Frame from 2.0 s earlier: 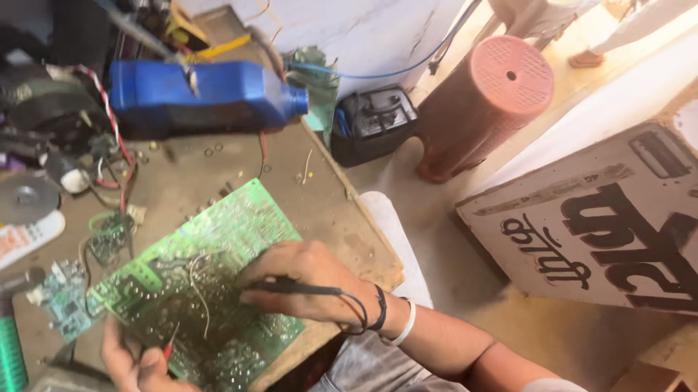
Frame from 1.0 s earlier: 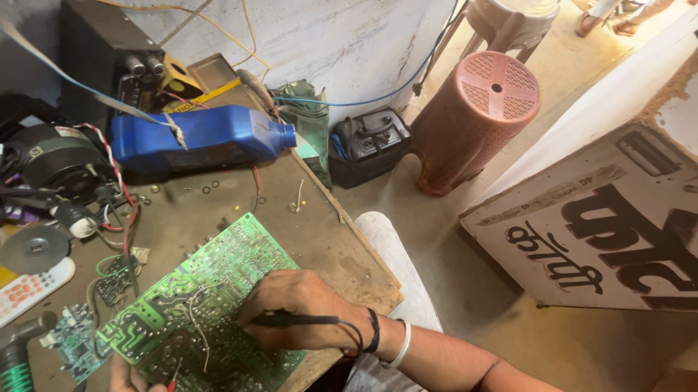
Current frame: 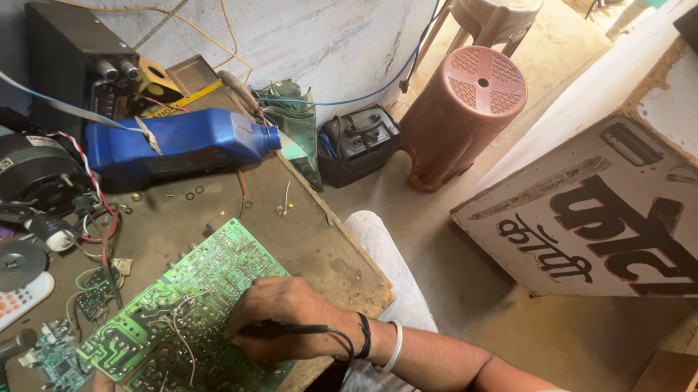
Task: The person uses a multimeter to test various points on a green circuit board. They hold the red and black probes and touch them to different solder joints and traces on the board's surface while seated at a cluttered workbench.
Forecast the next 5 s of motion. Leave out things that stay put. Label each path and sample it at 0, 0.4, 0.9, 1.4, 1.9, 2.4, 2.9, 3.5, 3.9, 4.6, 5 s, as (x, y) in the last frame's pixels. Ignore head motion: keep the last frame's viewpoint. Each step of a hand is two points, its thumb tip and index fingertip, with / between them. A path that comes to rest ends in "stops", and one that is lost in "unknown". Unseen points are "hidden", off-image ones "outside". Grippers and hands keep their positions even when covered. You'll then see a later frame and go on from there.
large green circuit board: (199, 322) (200, 323) (210, 316) (199, 322) (210, 322) (218, 317) (202, 326) stops
red multimeter probe: (161, 389) outside (167, 387) outside outside outside outside stops
black multimeter probe: (280, 329) (280, 331) (280, 327) (282, 330) (281, 324) (275, 314) (274, 317) (277, 312) (273, 317) (276, 323) (274, 324)
left hand: (148, 331)/(134, 305) (150, 335)/(134, 307) (151, 341)/(136, 312) (147, 341)/(133, 309) (143, 375)/(109, 339) (155, 386)/(128, 347) (145, 391)/(116, 355) outside/(113, 353) stops
right hand: (242, 346)/(234, 337) (239, 346)/(231, 337) (240, 344)/(233, 335) (243, 352)/(240, 342) (240, 349)/(233, 336) (231, 333)/(232, 319) (232, 331)/(228, 316) (235, 326)/(232, 311) (231, 327)/(228, 314) (230, 337)/(232, 321) (231, 337)/(231, 324)

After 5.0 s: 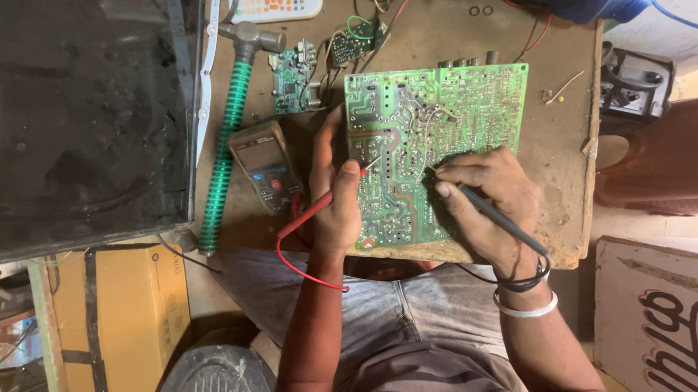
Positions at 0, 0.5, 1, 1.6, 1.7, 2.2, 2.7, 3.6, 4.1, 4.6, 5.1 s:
large green circuit board: (432, 156) (425, 157) (426, 159) (430, 155) (430, 155) (431, 155) (434, 157) (453, 161) (434, 161) (431, 161) (429, 158)
red multimeter probe: (321, 204) (315, 206) (314, 209) (317, 203) (318, 202) (318, 203) (317, 201) (362, 202) (347, 197) (315, 161) (292, 152)
black multimeter probe: (490, 211) (489, 222) (476, 227) (467, 191) (473, 191) (469, 179) (471, 185) (464, 190) (459, 172) (446, 163) (444, 158)
left hand: (352, 163)/(340, 110) (346, 165)/(333, 116) (342, 171)/(333, 113) (348, 162)/(336, 116) (348, 163)/(337, 116) (350, 161)/(338, 115) (350, 162)/(341, 112) (396, 139)/(395, 73) (384, 148)/(347, 62) (314, 126)/(331, 48) (277, 108)/(345, 73)
right hand: (438, 186)/(445, 176) (438, 193)/(448, 182) (433, 198)/(466, 187) (448, 195)/(463, 162) (459, 190)/(465, 157) (456, 179)/(464, 163) (435, 151)/(450, 145) (434, 158)/(450, 146) (434, 142)/(442, 133) (424, 142)/(428, 130) (427, 140)/(429, 127)

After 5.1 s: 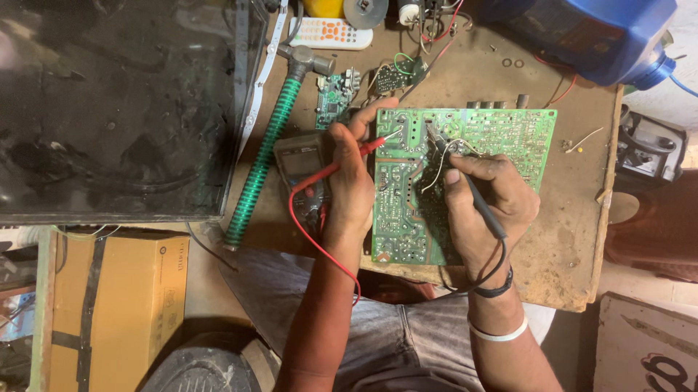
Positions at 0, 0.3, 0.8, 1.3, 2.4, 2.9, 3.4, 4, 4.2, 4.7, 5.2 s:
black multimeter probe: (471, 188) (469, 188) (468, 190) (467, 189) (470, 185) (484, 190) (485, 186) (486, 187) (490, 203) (486, 209) (478, 206)
left hand: (334, 126)/(392, 105) (343, 132)/(391, 108) (353, 133)/(389, 108) (353, 130)/(391, 109) (356, 129)/(391, 109) (357, 129)/(390, 107) (361, 129)/(393, 105) (360, 131)/(390, 105) (353, 129)/(386, 105) (353, 135)/(385, 107) (355, 136)/(384, 107)
right hand: (458, 170)/(461, 160) (454, 172)/(457, 161) (454, 173)/(457, 162) (454, 171)/(457, 161) (453, 165)/(457, 150) (474, 165)/(475, 157) (471, 164)/(472, 151) (475, 163)/(476, 153) (475, 173)/(471, 170) (468, 181)/(463, 179) (459, 175)/(457, 171)

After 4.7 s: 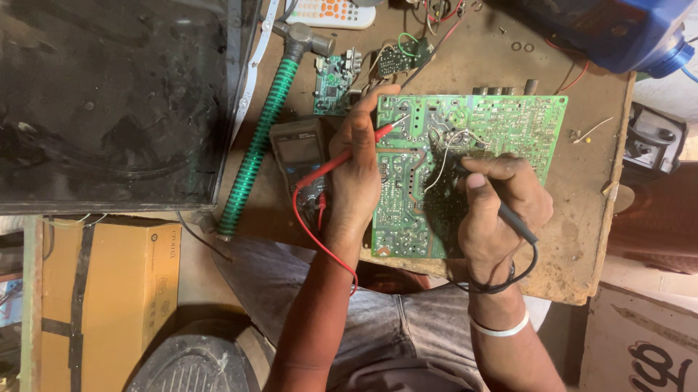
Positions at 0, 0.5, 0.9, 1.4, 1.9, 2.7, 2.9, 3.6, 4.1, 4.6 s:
black multimeter probe: (497, 203) (488, 199) (492, 204) (491, 211) (490, 212) (485, 216) (471, 212) stops
right hand: (479, 173)/(473, 170) (470, 166)/(467, 161) (474, 171)/(467, 169) (471, 187)/(463, 180) (472, 187)/(463, 181) (466, 192)/(455, 181) (450, 198)/(445, 182) stops

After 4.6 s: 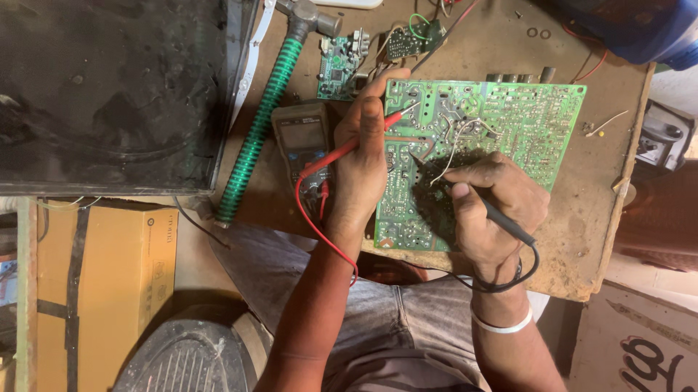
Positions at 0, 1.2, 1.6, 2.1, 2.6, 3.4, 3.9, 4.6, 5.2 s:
black multimeter probe: (482, 207) (480, 207) (480, 207) (482, 207) (482, 207) (476, 203) (477, 204) (483, 202) (473, 188)
right hand: (461, 187)/(455, 171) (456, 184)/(455, 175) (459, 186)/(454, 171) (459, 186)/(455, 173) (459, 186)/(455, 171) (448, 180)/(450, 170) (451, 180)/(452, 170) (459, 180)/(454, 168) (449, 166)/(454, 156)

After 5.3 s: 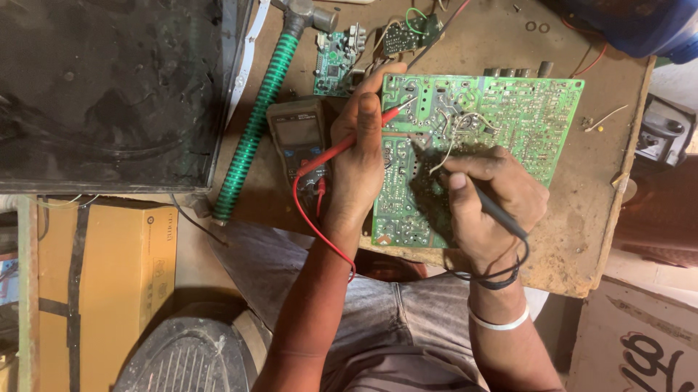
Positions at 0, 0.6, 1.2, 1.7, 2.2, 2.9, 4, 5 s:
black multimeter probe: (479, 196) (475, 201) (475, 195) (476, 200) (511, 178) (526, 216) (530, 215) (462, 188)
left hand: (368, 100)/(399, 75) (371, 101)/(400, 72) (370, 100)/(399, 73) (375, 98)/(401, 67) (374, 96)/(402, 66) (377, 94)/(407, 73) (383, 99)/(413, 73) (375, 96)/(400, 70)
right hand: (454, 170)/(454, 160) (448, 174)/(449, 170) (449, 167)/(452, 162) (451, 175)/(452, 166) (528, 180)/(522, 135) (520, 174)/(520, 170) (523, 174)/(518, 177) (445, 175)/(460, 158)

